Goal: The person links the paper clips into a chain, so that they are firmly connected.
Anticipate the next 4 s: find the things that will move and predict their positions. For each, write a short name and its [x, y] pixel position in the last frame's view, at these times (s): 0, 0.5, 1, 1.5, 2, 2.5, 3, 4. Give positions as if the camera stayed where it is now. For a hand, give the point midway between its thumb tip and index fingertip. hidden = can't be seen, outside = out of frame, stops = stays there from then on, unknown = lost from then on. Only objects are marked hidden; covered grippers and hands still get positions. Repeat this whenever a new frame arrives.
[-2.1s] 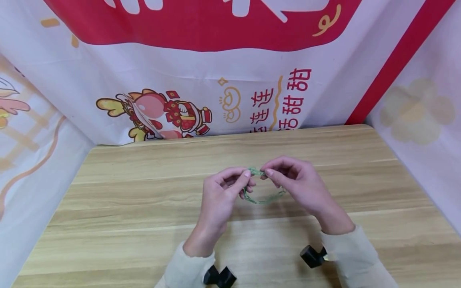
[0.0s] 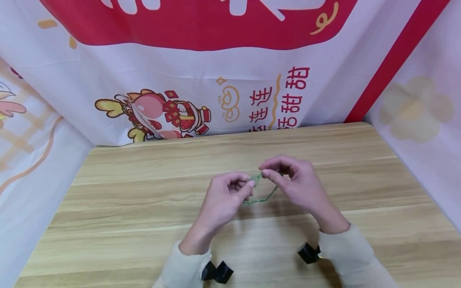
green paper clip chain: [260, 190] [259, 190] [257, 194] [261, 186] [262, 185] [260, 187] [259, 185] [249, 190]
left hand: [251, 185] [247, 184] [246, 183] [247, 173] [248, 173] [247, 173] [241, 174] [237, 174]
right hand: [258, 172] [260, 181] [253, 182] [257, 168] [257, 168] [254, 173] [261, 174] [254, 175]

